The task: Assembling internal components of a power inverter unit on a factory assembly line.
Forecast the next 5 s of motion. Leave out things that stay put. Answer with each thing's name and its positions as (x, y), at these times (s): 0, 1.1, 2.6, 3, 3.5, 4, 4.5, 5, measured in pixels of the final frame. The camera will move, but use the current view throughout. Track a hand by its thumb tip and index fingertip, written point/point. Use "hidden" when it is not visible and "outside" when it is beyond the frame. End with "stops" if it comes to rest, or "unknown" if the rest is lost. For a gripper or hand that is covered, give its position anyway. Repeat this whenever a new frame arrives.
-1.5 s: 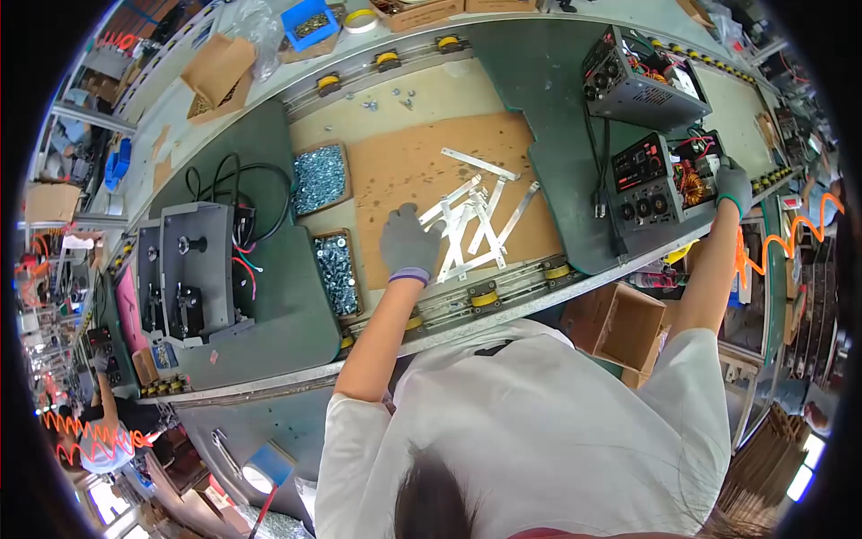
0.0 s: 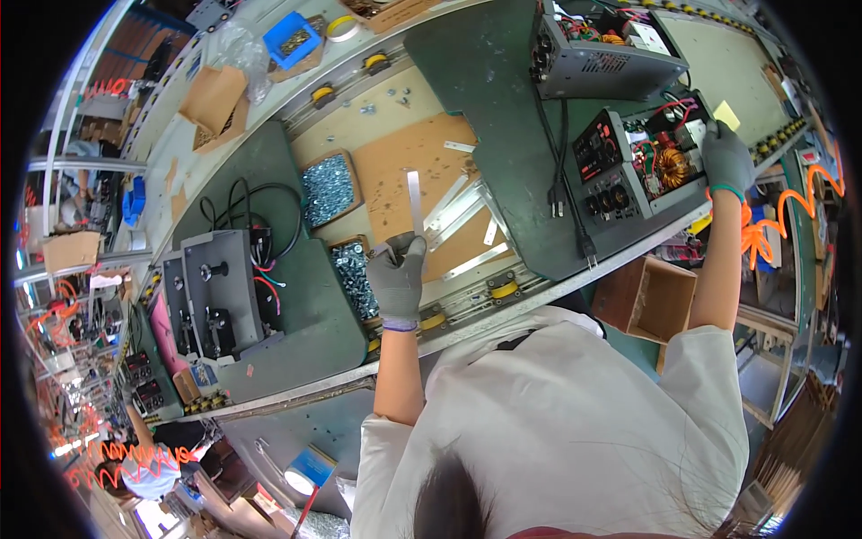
open grey inverter chassis: (644, 162) (552, 192) (551, 211) (601, 193) stops
silver L-shaped metal strip: (381, 249) hidden (399, 282) (404, 228) (324, 278) (376, 301) (400, 254) (474, 265)
silver L-shaped metal strip: (415, 202) (397, 159) stops
small silver bolt: hidden hidden hidden (480, 225) (488, 235) (512, 225) (539, 213) (530, 223)
left hand: (418, 242)/(417, 241) (355, 262)/(351, 251) (346, 238)/(356, 221) (480, 230)/(468, 217) (369, 263)/(360, 251) (467, 279)/(433, 238) (457, 263)/(476, 231) (489, 261)/(478, 228)
right hand: (710, 120)/(715, 126) (634, 143)/(642, 157) (631, 146)/(637, 156) (514, 237)/(499, 198) (505, 244)/(485, 229) (476, 282)/(455, 252) (538, 235)/(545, 199) (523, 242)/(536, 206)

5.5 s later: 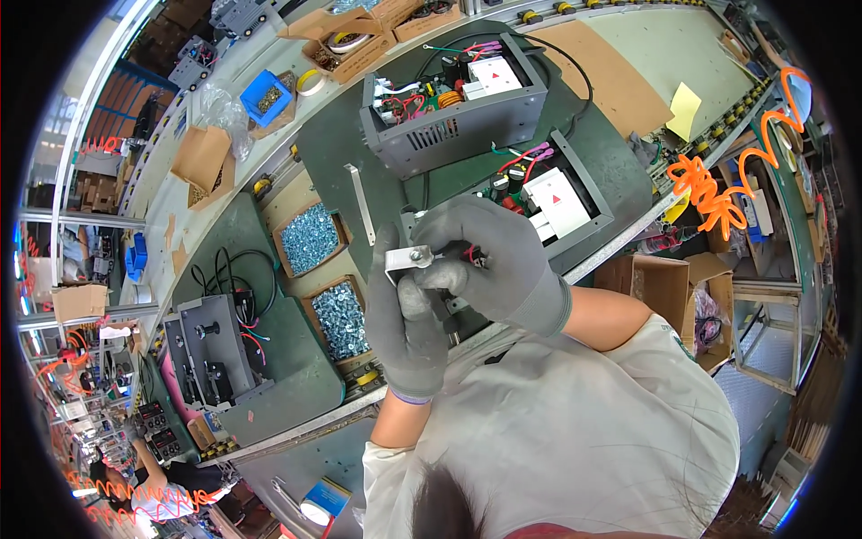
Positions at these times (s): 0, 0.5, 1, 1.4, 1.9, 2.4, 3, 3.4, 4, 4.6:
silver L-shaped metal strip: (405, 263) (422, 268) (422, 217) (434, 183) hidden hidden hidden hidden hidden hidden
small silver bolt: (420, 255) (434, 254) (434, 163) (432, 141) hidden hidden hidden hidden hidden hidden
left hand: (401, 281)/(382, 235) (433, 289)/(378, 244) (455, 280)/(377, 246) (449, 297)/(346, 262) (487, 324)/(392, 264) (493, 325)/(393, 266) (490, 328)/(393, 268) (491, 324)/(397, 267) (499, 325)/(401, 265) (492, 319)/(405, 266)
right hand: (421, 282)/(437, 247) (425, 280)/(425, 258) (450, 184)/(402, 183) (458, 175)/(421, 206) (460, 283)/(466, 265) (467, 296)/(463, 283) (461, 295)/(460, 291) (457, 295)/(461, 285) (459, 290)/(467, 285) (454, 296)/(463, 295)

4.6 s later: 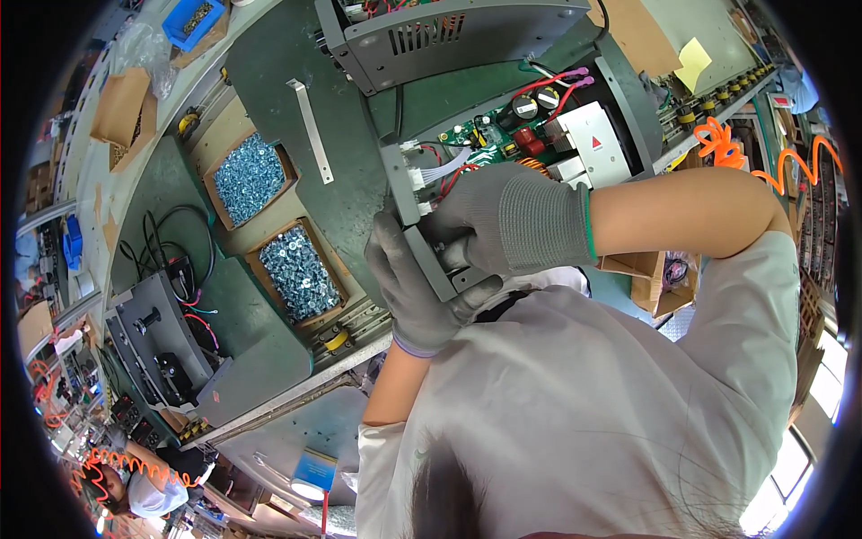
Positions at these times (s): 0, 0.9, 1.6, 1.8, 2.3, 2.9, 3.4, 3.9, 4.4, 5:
silver L-shaped metal strip: hidden hidden hidden hidden (461, 235) (461, 221) (458, 228) (511, 236) stops
silver L-shaped metal strip: (312, 131) (312, 131) (312, 131) (312, 131) (312, 131) (258, 232) (287, 256) (258, 271) (323, 358) (328, 198)
small silver bolt: hidden hidden hidden hidden hidden hidden hidden hidden (389, 263) (452, 202)
left hand: (505, 285)/(383, 214) (509, 292)/(384, 213) (505, 288)/(381, 219) (509, 286)/(386, 210) (333, 151)/(287, 142) (282, 242)/(271, 244) (306, 265)/(299, 269) (275, 276)/(271, 278) (412, 285)/(355, 270) (324, 270)/(373, 198)
right hand: (454, 254)/(461, 249) (458, 245)/(454, 236) (459, 253)/(461, 238) (459, 250)/(469, 236) (474, 246)/(457, 224) (475, 236)/(459, 218) (467, 249)/(451, 224) (465, 238)/(446, 218) (423, 294)/(411, 265) (467, 231)/(456, 193)

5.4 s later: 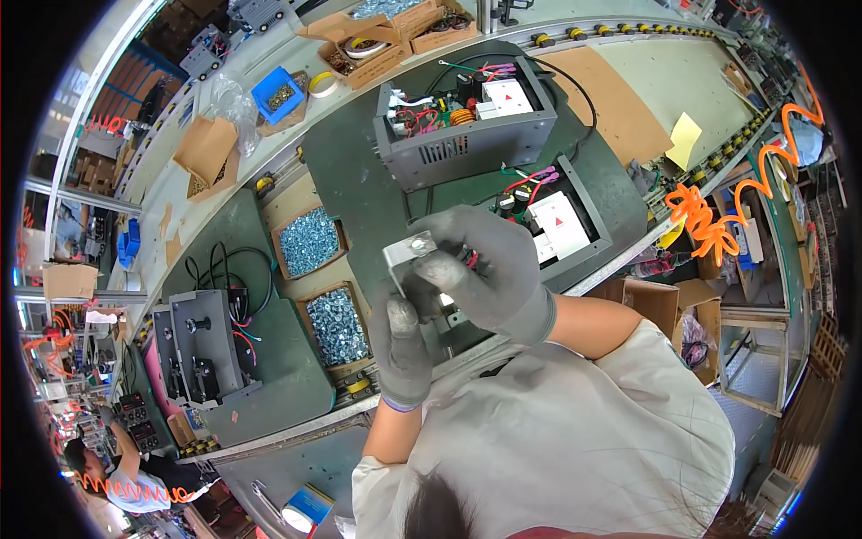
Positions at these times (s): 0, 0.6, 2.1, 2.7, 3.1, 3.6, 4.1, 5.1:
silver L-shaped metal strip: (403, 259) (492, 211) hidden hidden hidden hidden hidden (417, 163)
small silver bolt: (420, 245) (498, 161) hidden hidden hidden hidden hidden hidden
left hand: (397, 309)/(423, 277) (479, 296)/(469, 252) (426, 170)/(369, 154) (428, 169)/(369, 151) (430, 168)/(373, 153) (430, 168)/(373, 153) (435, 174)/(373, 154) (431, 189)/(379, 171)
right hand: (425, 263)/(419, 237) (524, 190)/(459, 183) (406, 153)/(412, 149) (410, 157)/(411, 152) (409, 155)/(410, 151) (407, 156)/(414, 155) (417, 160)/(416, 159) (426, 158)/(425, 145)

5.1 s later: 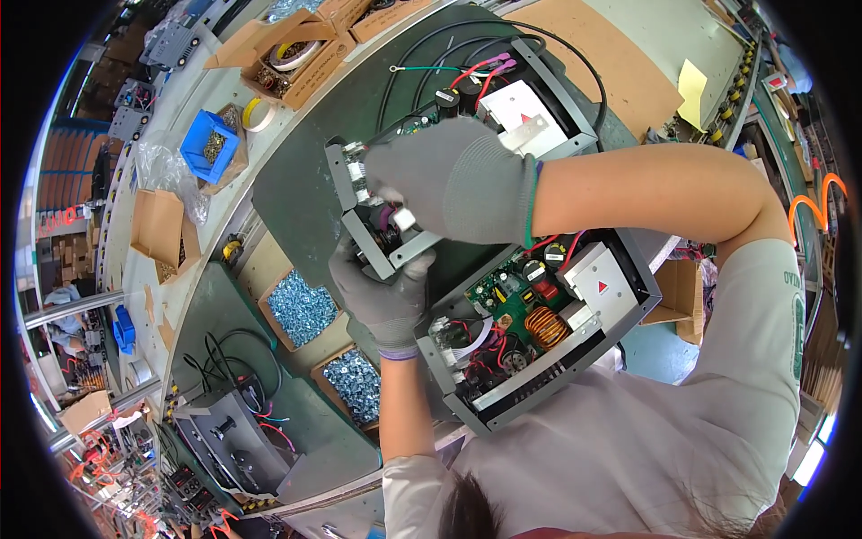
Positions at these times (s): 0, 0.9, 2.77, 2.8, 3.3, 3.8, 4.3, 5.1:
silver L-shaped metal strip: (403, 220) (312, 367) (428, 394) (427, 389) (399, 376) (352, 254) hidden hidden
small silver bolt: hidden (329, 356) (426, 419) (427, 416) (400, 403) hidden hidden hidden
left hand: (431, 258)/(355, 230) (343, 393)/(335, 322) (454, 421)/(428, 318) (453, 416)/(430, 314) (409, 382)/(405, 300) (466, 281)/(460, 302) (419, 242)/(319, 213) (436, 248)/(337, 213)
right hand: (413, 210)/(406, 188) (363, 344)/(337, 327) (461, 448)/(427, 385) (459, 451)/(424, 383) (448, 444)/(403, 372) (369, 253)/(370, 226) (389, 210)/(392, 202) (389, 224)/(402, 212)

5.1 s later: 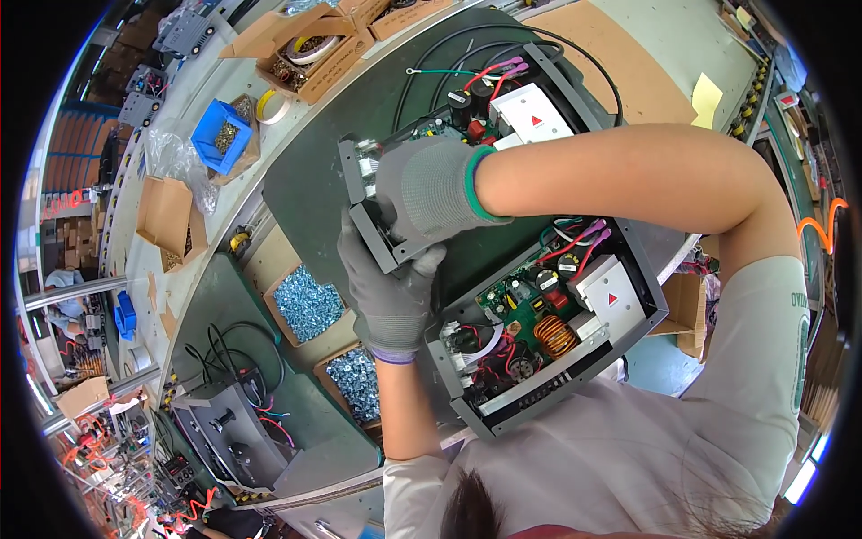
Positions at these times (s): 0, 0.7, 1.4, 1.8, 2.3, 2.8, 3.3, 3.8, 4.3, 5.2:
silver L-shaped metal strip: hidden hidden (419, 255) (421, 255) (420, 256) (421, 256) (421, 251) (416, 260) (449, 209) (449, 209)
left hand: (451, 251)/(350, 210) (462, 251)/(354, 210) (460, 254)/(355, 214) (461, 259)/(352, 214) (461, 257)/(350, 215) (464, 259)/(354, 212) (463, 259)/(355, 213) (458, 253)/(356, 207) (395, 184)/(349, 189) (357, 191)/(349, 185)
right hand: (404, 224)/(416, 212) (412, 234)/(425, 222) (403, 230)/(429, 214) (410, 243)/(416, 230) (412, 239)/(417, 224) (416, 230)/(420, 221) (406, 233)/(423, 224) (412, 234)/(423, 216) (434, 158)/(426, 156) (428, 158)/(421, 158)

